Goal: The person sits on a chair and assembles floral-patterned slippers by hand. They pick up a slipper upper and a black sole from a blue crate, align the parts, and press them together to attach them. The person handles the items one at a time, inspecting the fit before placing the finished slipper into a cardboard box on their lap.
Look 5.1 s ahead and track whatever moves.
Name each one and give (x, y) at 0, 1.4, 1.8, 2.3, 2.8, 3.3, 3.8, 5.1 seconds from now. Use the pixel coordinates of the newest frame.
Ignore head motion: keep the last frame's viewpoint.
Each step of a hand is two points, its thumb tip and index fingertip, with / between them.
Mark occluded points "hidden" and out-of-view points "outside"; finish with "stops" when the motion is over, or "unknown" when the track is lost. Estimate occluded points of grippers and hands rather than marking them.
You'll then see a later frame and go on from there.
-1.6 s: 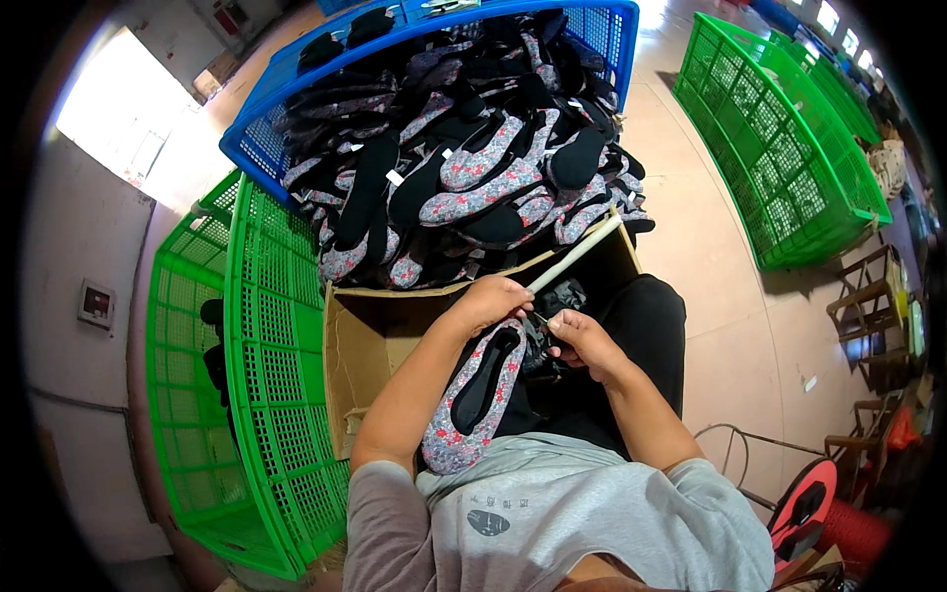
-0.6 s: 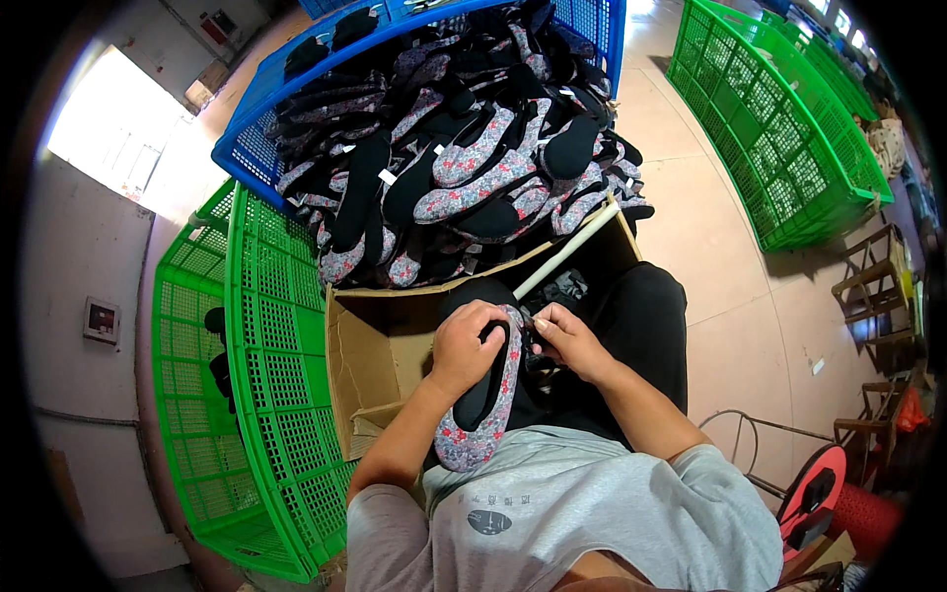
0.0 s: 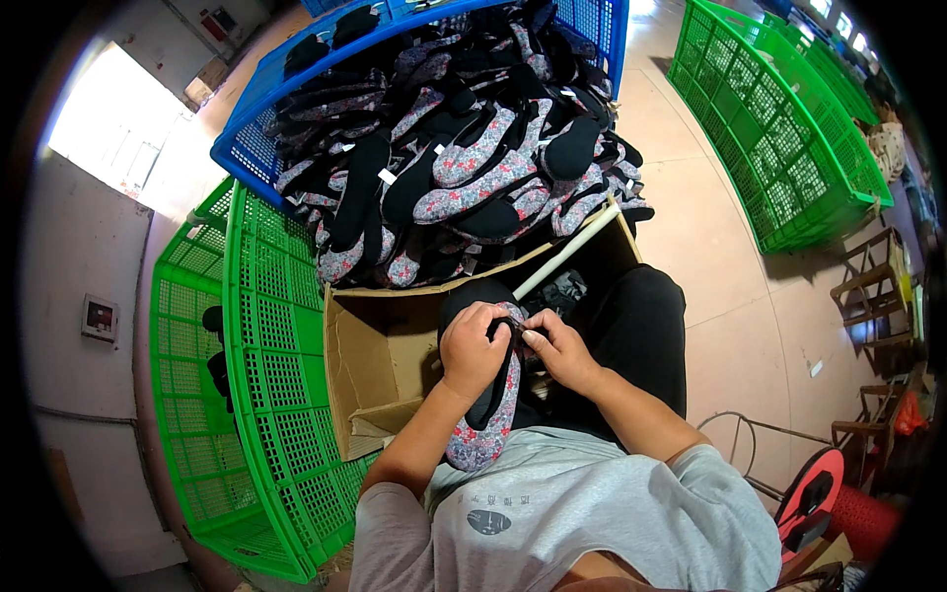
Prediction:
small black thread snips: (518, 326) (522, 328) (532, 315) (535, 318) (565, 306) (537, 322) (543, 317) (540, 329)
left hand: (501, 325)/(501, 316) (504, 326)/(503, 318) (505, 325)/(505, 311) (514, 327)/(509, 297) (513, 334)/(502, 295) (502, 345)/(503, 305) (500, 339)/(503, 306) (490, 353)/(517, 354)
right hand: (527, 335)/(528, 331) (527, 333)/(528, 332) (537, 317)/(531, 313) (519, 325)/(517, 324) (545, 308)/(549, 309) (524, 343)/(528, 305) (538, 334)/(530, 305) (517, 355)/(515, 347)

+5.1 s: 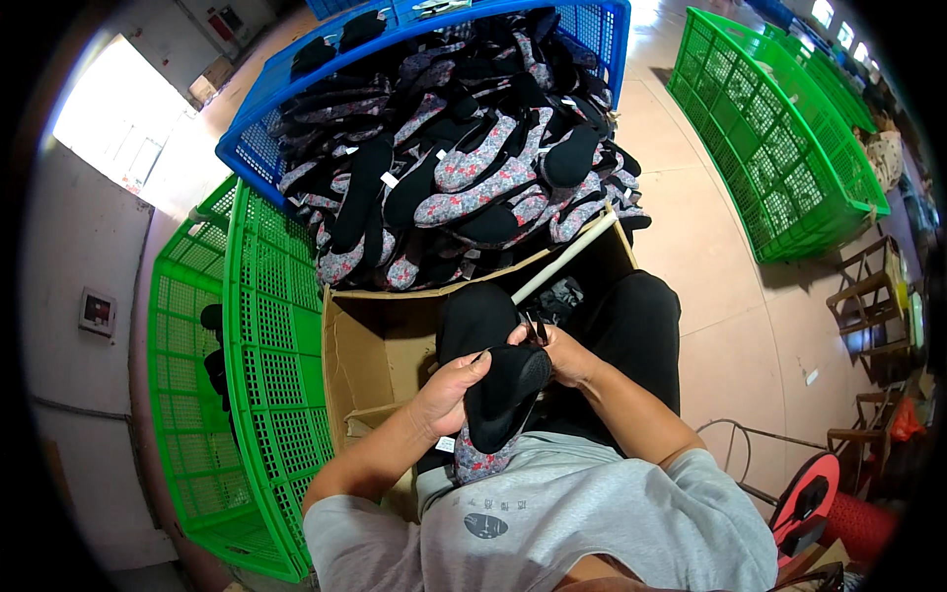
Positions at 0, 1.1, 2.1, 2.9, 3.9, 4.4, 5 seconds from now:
small black thread snips: (537, 332) (535, 340) (530, 348) (525, 349) (523, 331) (518, 336) (522, 329)
left hand: (488, 353)/(515, 355) (505, 364)/(503, 347) (447, 343)/(447, 329) (467, 334)/(466, 328) (497, 318)/(491, 317) (500, 318)/(496, 317) (417, 312)/(414, 311)
right hand: (515, 356)/(513, 349) (512, 347)/(511, 337) (515, 360)/(519, 349) (513, 360)/(518, 349) (525, 341)/(525, 318) (521, 345)/(520, 333) (527, 337)/(522, 330)

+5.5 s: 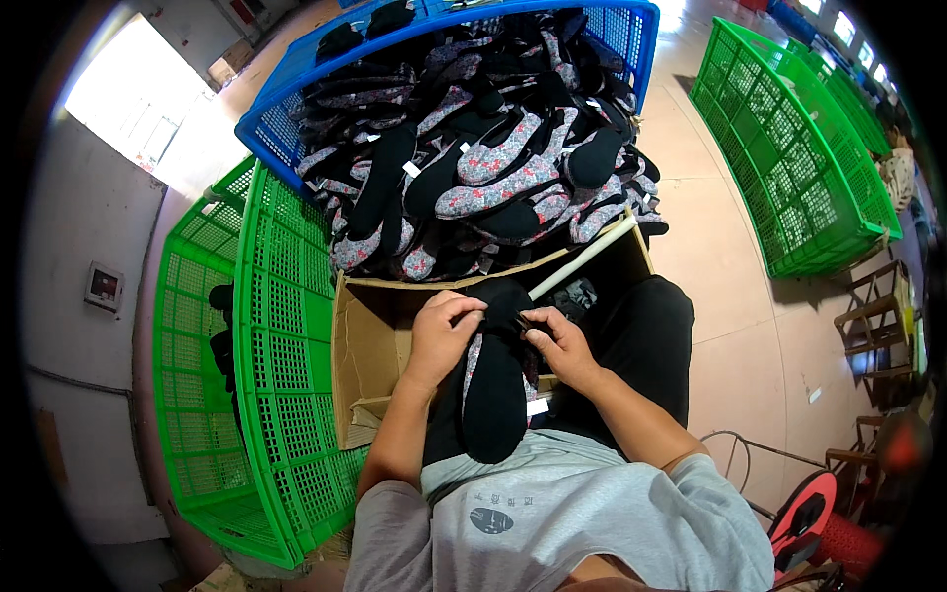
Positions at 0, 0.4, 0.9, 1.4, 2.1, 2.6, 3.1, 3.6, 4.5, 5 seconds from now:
left hand: (476, 317)/(480, 307) (499, 325)/(495, 316) (480, 304)/(482, 307) (495, 308)/(495, 298) (477, 291)/(474, 290) (460, 311)/(466, 305) (494, 329)/(499, 315) (500, 330)/(504, 314) (501, 320)/(498, 312) (502, 313)/(500, 313)

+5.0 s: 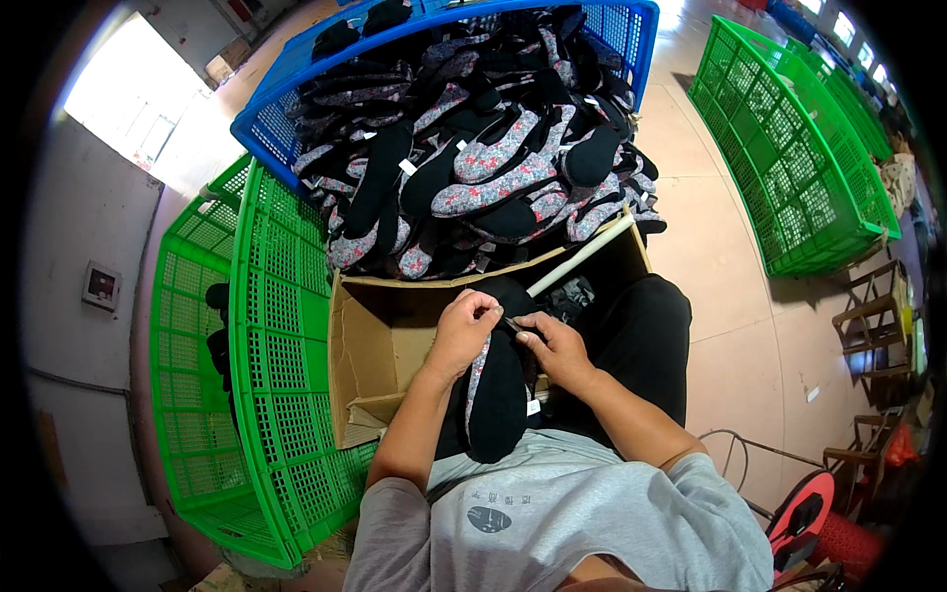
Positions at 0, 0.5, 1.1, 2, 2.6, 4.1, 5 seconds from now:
floral slipper with black sole: (496, 388) (496, 387) (498, 387) (498, 383) (498, 384) (499, 371) (499, 308)
small black thread snips: (516, 326) (516, 327) (535, 323) (548, 324) (549, 324) (562, 314) (580, 329)
left hand: (499, 312)/(497, 312) (503, 311)/(501, 312) (450, 303)/(445, 305) (484, 318)/(484, 314) (435, 294)/(431, 289) (475, 337)/(467, 332) (453, 282)/(457, 275)
right hand: (521, 337)/(519, 320) (520, 336)/(518, 322) (533, 330)/(533, 317) (531, 332)/(543, 314) (531, 333)/(543, 314) (540, 321)/(550, 304) (535, 349)/(547, 314)

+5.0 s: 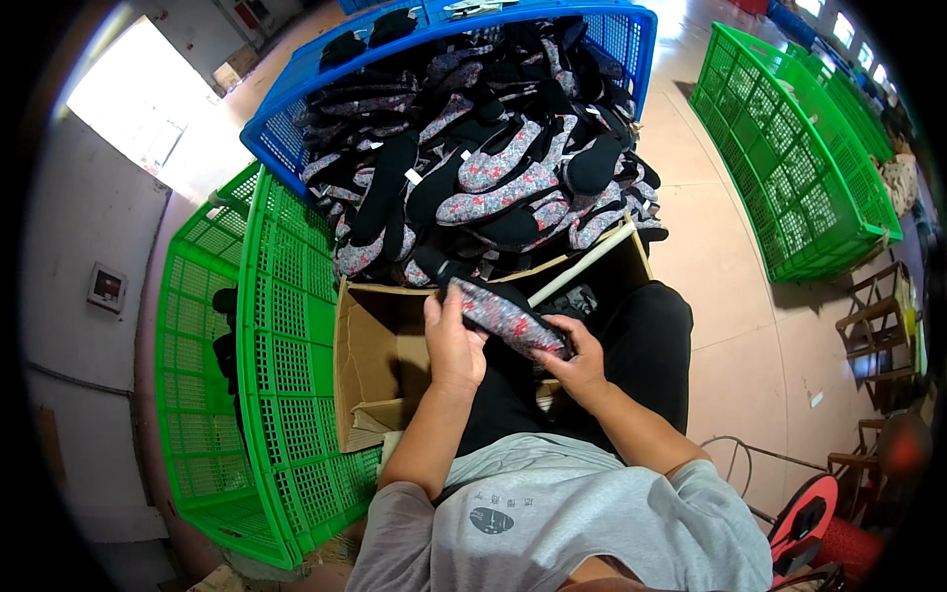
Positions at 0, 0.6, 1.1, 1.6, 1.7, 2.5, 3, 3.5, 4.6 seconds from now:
floral slipper with black sole: (500, 314) (552, 323) (552, 325) (519, 346) (518, 346) (514, 345) (512, 340) (506, 321) (503, 322)
small black thread snips: (579, 334) (594, 346) (566, 351) (538, 355) (532, 351) (528, 363) (526, 355) (545, 355) (536, 344)
left hand: (455, 288)/(459, 282) (526, 308)/(542, 308) (523, 311)/(544, 312) (492, 338)/(495, 343) (489, 338)/(487, 344) (484, 332)/(482, 341) (484, 326)/(486, 330) (481, 317)/(480, 323) (476, 299)/(488, 309)
right hand: (536, 354)/(547, 319) (563, 364)/(574, 326) (562, 355)/(566, 317) (526, 374)/(522, 352) (519, 369)/(517, 352) (506, 374)/(515, 358) (502, 399)/(513, 356) (518, 370)/(522, 358) (515, 361)/(517, 360)

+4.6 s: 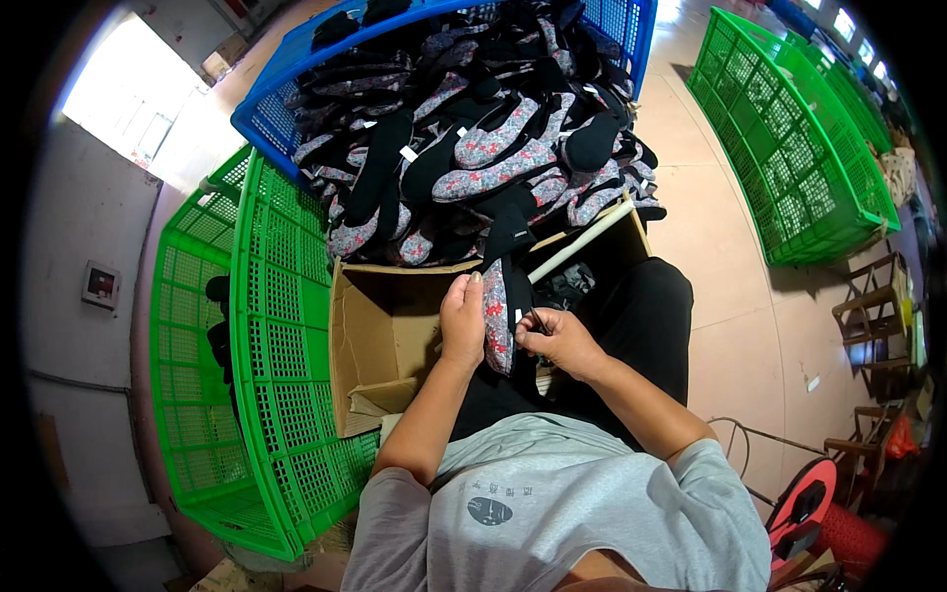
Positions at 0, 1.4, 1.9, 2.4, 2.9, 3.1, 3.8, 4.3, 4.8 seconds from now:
floral slipper with black sole: (503, 299) (502, 333) (516, 271) (515, 260) (542, 216) (535, 221) (536, 237) (523, 252) (554, 225)
small black thread snips: (537, 321) (581, 296) (606, 277) (602, 274) (611, 264) (606, 267) (595, 283) (582, 309) (612, 273)
left hand: (475, 275)/(488, 286) (519, 286)/(527, 298) (492, 292)/(476, 242) (458, 231)/(453, 208) (570, 284)/(568, 283) (555, 278)/(560, 277) (529, 272)/(557, 268) (533, 286)/(553, 283) (569, 309)/(563, 294)
right hand: (516, 338)/(519, 338) (562, 332)/(561, 289) (575, 288)/(591, 268) (579, 287)/(585, 269) (588, 273)/(591, 264) (580, 275)/(588, 263) (567, 292)/(576, 270) (551, 324)/(557, 295) (585, 275)/(582, 262)

